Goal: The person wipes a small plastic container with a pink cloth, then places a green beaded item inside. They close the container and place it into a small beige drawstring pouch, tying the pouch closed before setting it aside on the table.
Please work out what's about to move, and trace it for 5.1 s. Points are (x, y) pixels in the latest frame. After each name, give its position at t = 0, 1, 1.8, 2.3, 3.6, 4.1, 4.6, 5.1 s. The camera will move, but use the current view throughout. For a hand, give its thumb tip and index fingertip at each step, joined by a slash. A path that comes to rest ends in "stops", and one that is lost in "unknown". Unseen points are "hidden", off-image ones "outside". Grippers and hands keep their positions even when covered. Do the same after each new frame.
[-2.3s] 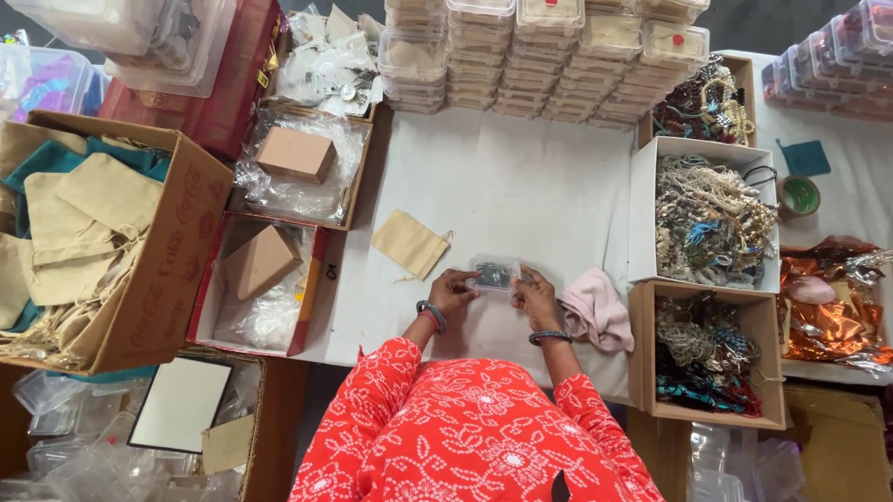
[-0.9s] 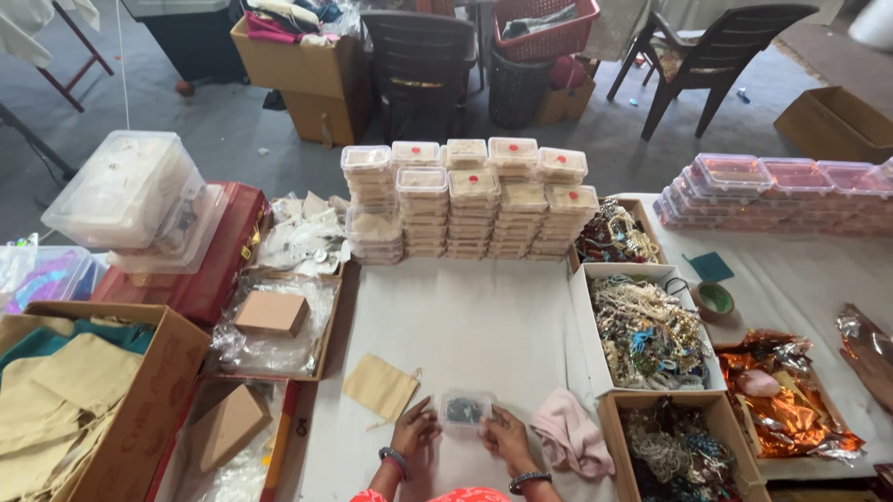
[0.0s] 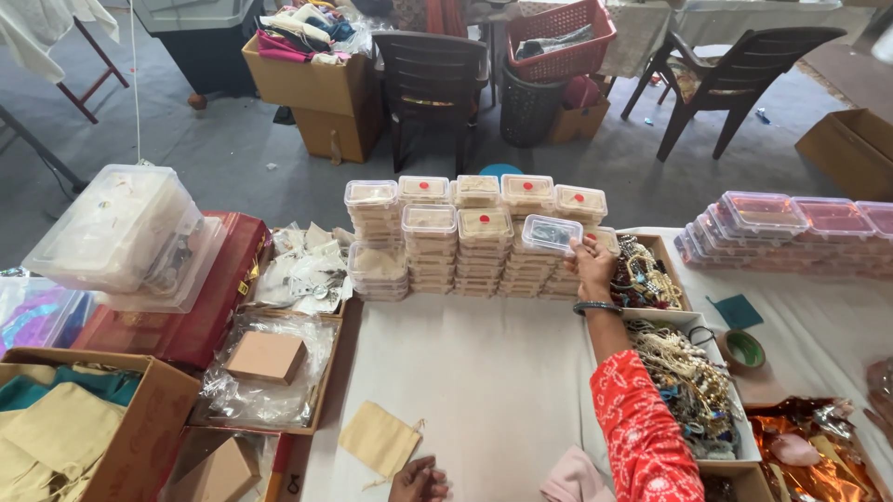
small clear plastic container with hinged lid: (551, 234) (536, 232) (536, 232) (536, 232) (536, 232) (548, 242) (509, 460) (508, 479)
green beaded item in clear wrap: (551, 233) (534, 229) (534, 229) (534, 229) (534, 229) (546, 241) (508, 462) (504, 481)
left hand: (429, 465)/(434, 455) (427, 467)/(432, 457) outside/(451, 482) outside/(445, 476) outside/(450, 476) outside/(451, 484) (457, 461)/(475, 458) (478, 465)/(498, 462)
right hand: (574, 241)/(579, 236) (546, 348)/(543, 348) outside outside (570, 240)/(570, 244) (567, 249)/(573, 254) (539, 457)/(543, 458) (536, 478)/(538, 483)

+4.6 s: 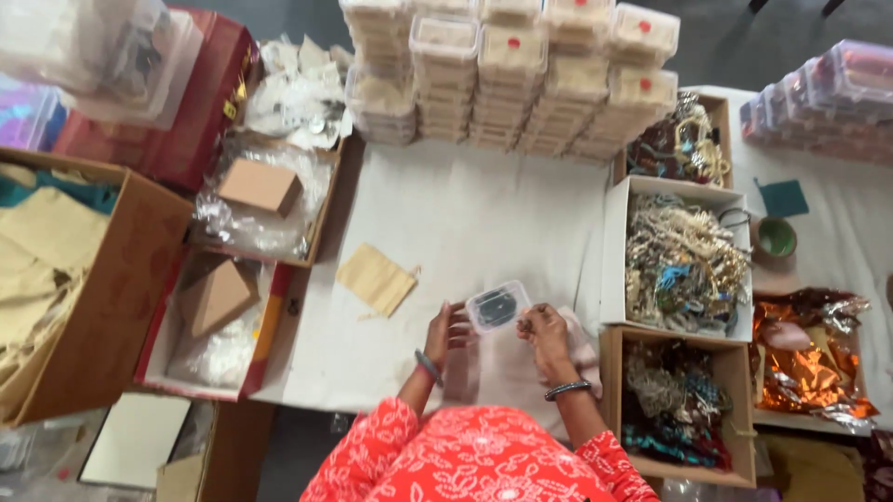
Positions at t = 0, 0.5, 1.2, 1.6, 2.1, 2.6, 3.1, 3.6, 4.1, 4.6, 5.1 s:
green beaded item in clear wrap: (495, 308) (488, 324) (492, 314) (496, 313) (494, 302) (489, 317) (491, 325) (527, 314) (491, 323) (454, 303) (450, 312)
small beige drawstring pouch: (377, 279) (377, 279) (377, 279) (377, 279) (377, 279) (377, 279) (377, 279) (377, 279) (377, 277) (392, 282) (412, 291)
left hand: (448, 302)/(466, 303) (467, 308)/(487, 309) (470, 302)/(489, 294) (476, 300)/(495, 295) (475, 292)/(491, 285) (476, 294)/(499, 307) (484, 299)/(499, 315) (485, 280)/(497, 299) (408, 302)/(394, 295) (416, 289)/(411, 289) (431, 297)/(428, 299)
right hand: (527, 309)/(531, 311) (521, 326)/(521, 330) (493, 338)/(487, 340) (496, 336)/(497, 348) (512, 324)/(508, 322) (503, 321)/(512, 308) (497, 332)/(511, 311) (531, 324)/(543, 319) (500, 329)/(503, 320) (458, 308)/(462, 304) (452, 319)/(463, 314)

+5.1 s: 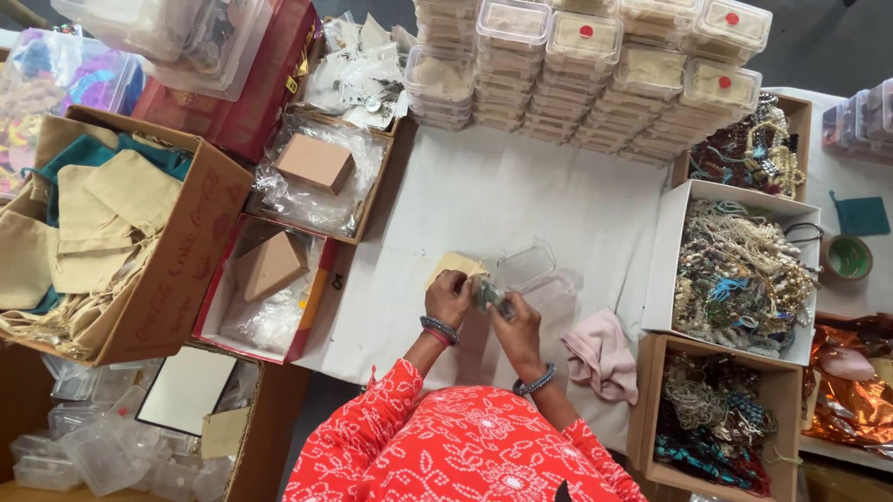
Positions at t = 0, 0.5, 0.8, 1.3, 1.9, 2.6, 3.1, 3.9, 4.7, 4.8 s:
small beige drawstring pouch: (455, 271) (458, 272) (466, 268) (475, 271) (466, 276) (466, 275) (465, 279) (464, 284) stops
left hand: (470, 279)/(467, 281) (474, 287)/(470, 287) (470, 287)/(467, 287) (457, 281)/(460, 272) (473, 292)/(469, 271) (471, 288)/(471, 286) (474, 291)/(475, 292) (485, 301)/(481, 295) (438, 296)/(434, 300) (437, 307)/(435, 309)
right hand: (490, 303)/(502, 298) (487, 299)/(493, 300) (495, 297)/(504, 297) (495, 298)/(506, 295) (487, 301)/(495, 289) (489, 301)/(495, 288) (486, 300)/(486, 291) (484, 312)/(485, 302) (470, 319)/(468, 316) (473, 314)/(470, 314)

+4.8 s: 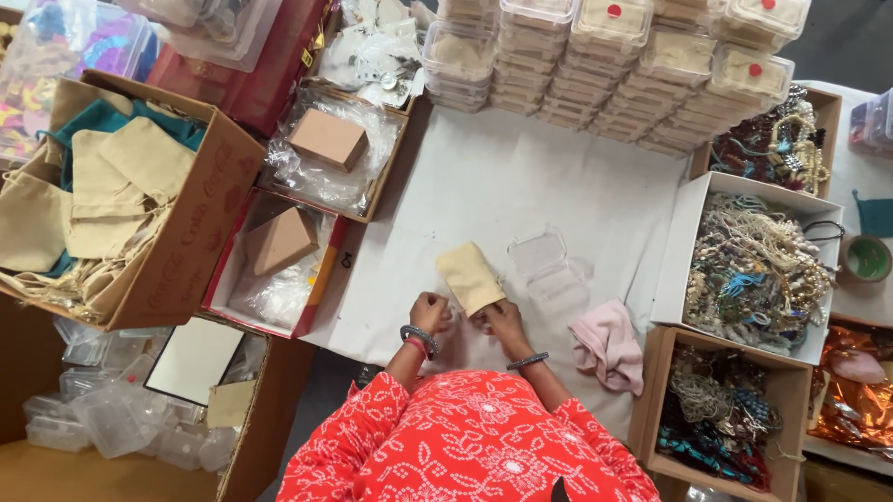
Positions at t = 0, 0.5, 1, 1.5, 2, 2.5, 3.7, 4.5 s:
small beige drawstring pouch: (470, 279) (468, 281) (463, 281) (460, 280) (475, 279) (503, 337) (535, 329) (531, 344)
left hand: (445, 297)/(444, 298) (465, 304)/(466, 313) (465, 309)/(465, 321) (440, 290)/(438, 294) (447, 279)/(447, 261) (507, 323)/(509, 315) (521, 327)/(528, 320) (523, 325)/(525, 320)
right hand: (481, 306)/(478, 305) (485, 303)/(479, 308) (471, 299)/(465, 306) (483, 303)/(477, 293) (497, 295)/(494, 292) (534, 324)/(530, 318) (558, 325)/(553, 311) (559, 354)/(541, 338)

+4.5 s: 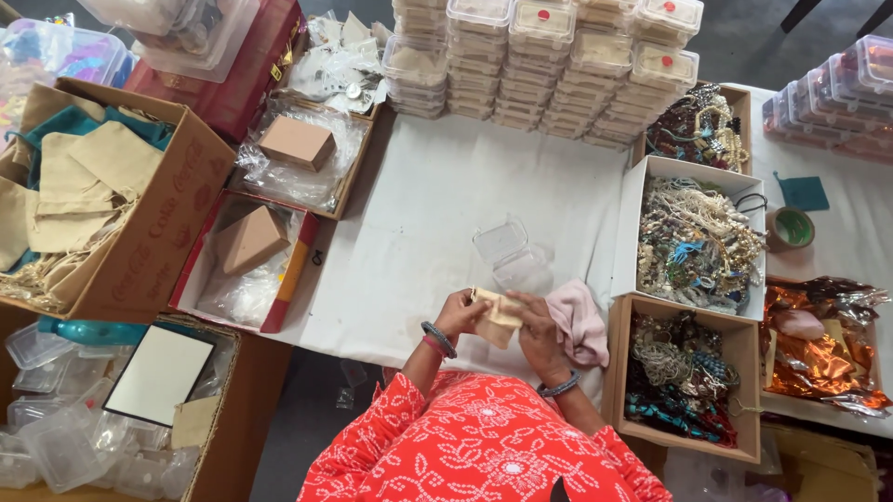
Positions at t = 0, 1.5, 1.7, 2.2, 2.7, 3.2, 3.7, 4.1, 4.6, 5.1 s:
small beige drawstring pouch: (497, 317) (512, 273) (506, 278) (504, 274) (502, 276) (501, 275) (505, 276) stops
left hand: (489, 301)/(491, 299) (475, 301)/(482, 286) (476, 304)/(483, 284) (500, 298)/(501, 277) (495, 301)/(499, 277) (492, 295)/(500, 278) (487, 294)/(497, 281) (489, 304)/(496, 287) (502, 308)/(503, 278) (496, 300)/(502, 276)
right hand: (522, 320)/(505, 304) (524, 272)/(522, 263) (514, 275)/(518, 270) (512, 275)/(513, 264) (511, 292)/(512, 276) (517, 291)/(512, 271) (513, 289)/(515, 263) (513, 290)/(509, 265) (514, 291)/(511, 271) (526, 275)/(537, 253)

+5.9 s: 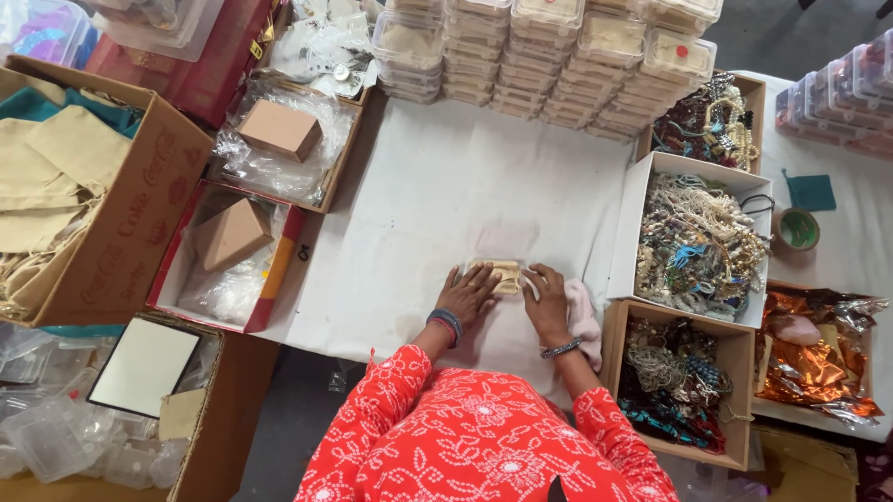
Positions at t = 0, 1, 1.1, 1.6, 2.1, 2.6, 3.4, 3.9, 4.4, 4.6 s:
left hand: (493, 301)/(499, 273) (489, 313)/(491, 281) (479, 305)/(489, 279) (476, 301)/(492, 277) (473, 307)/(492, 279) (474, 307)/(494, 278) (470, 290)/(463, 280) (476, 285)/(474, 283) (479, 290)/(476, 287) (469, 291)/(468, 284)
right hand: (524, 285)/(524, 270) (505, 286)/(508, 271) (507, 285)/(506, 273) (529, 264)/(540, 239) (514, 283)/(528, 251) (526, 240)/(542, 213) (507, 293)/(512, 269) stops

